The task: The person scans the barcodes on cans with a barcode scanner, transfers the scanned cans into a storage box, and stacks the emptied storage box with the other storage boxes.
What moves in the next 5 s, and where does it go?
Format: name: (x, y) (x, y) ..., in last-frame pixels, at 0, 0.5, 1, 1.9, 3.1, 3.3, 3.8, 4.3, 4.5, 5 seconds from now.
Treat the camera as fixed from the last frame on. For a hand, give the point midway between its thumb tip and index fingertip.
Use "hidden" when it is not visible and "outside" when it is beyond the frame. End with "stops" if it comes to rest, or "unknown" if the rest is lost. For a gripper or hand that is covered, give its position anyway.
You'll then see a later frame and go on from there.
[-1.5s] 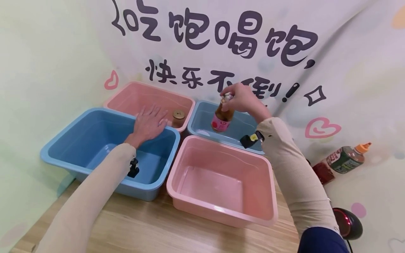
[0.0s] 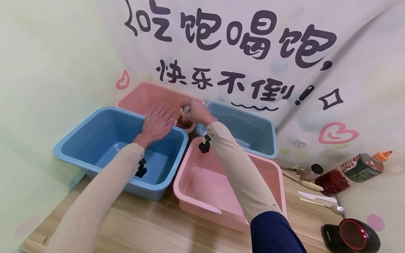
bottle with pink label: (185, 118) (181, 122) (179, 122) (177, 124) (181, 126) stops
right hand: (179, 113) (176, 120) (176, 122) (177, 125) (239, 133) (263, 147) (281, 177) (278, 180) stops

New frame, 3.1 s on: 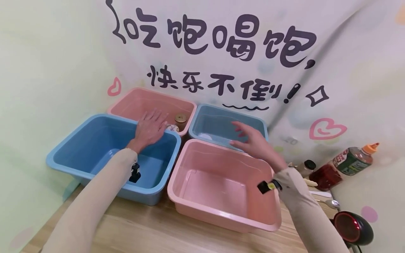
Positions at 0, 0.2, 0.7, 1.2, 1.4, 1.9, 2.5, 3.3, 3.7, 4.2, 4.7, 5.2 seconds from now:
pink plastic storage box: (224, 186) (224, 186) (224, 186) (224, 186) (224, 186) (224, 186) (225, 186) (235, 189) (237, 190) (237, 190) (237, 190) (240, 188)
right hand: (229, 133) (253, 146) (272, 174) (270, 177) (270, 177) (272, 178) (274, 179) (284, 184) (286, 184) (284, 185) (285, 185) (296, 183)

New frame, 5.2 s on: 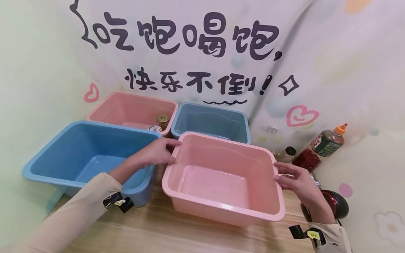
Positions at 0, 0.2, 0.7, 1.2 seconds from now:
pink plastic storage box: (223, 180) (224, 176) (220, 156) hidden
left hand: (179, 152) (178, 146) (170, 124) unknown
right hand: (273, 170) (278, 167) (289, 148) unknown

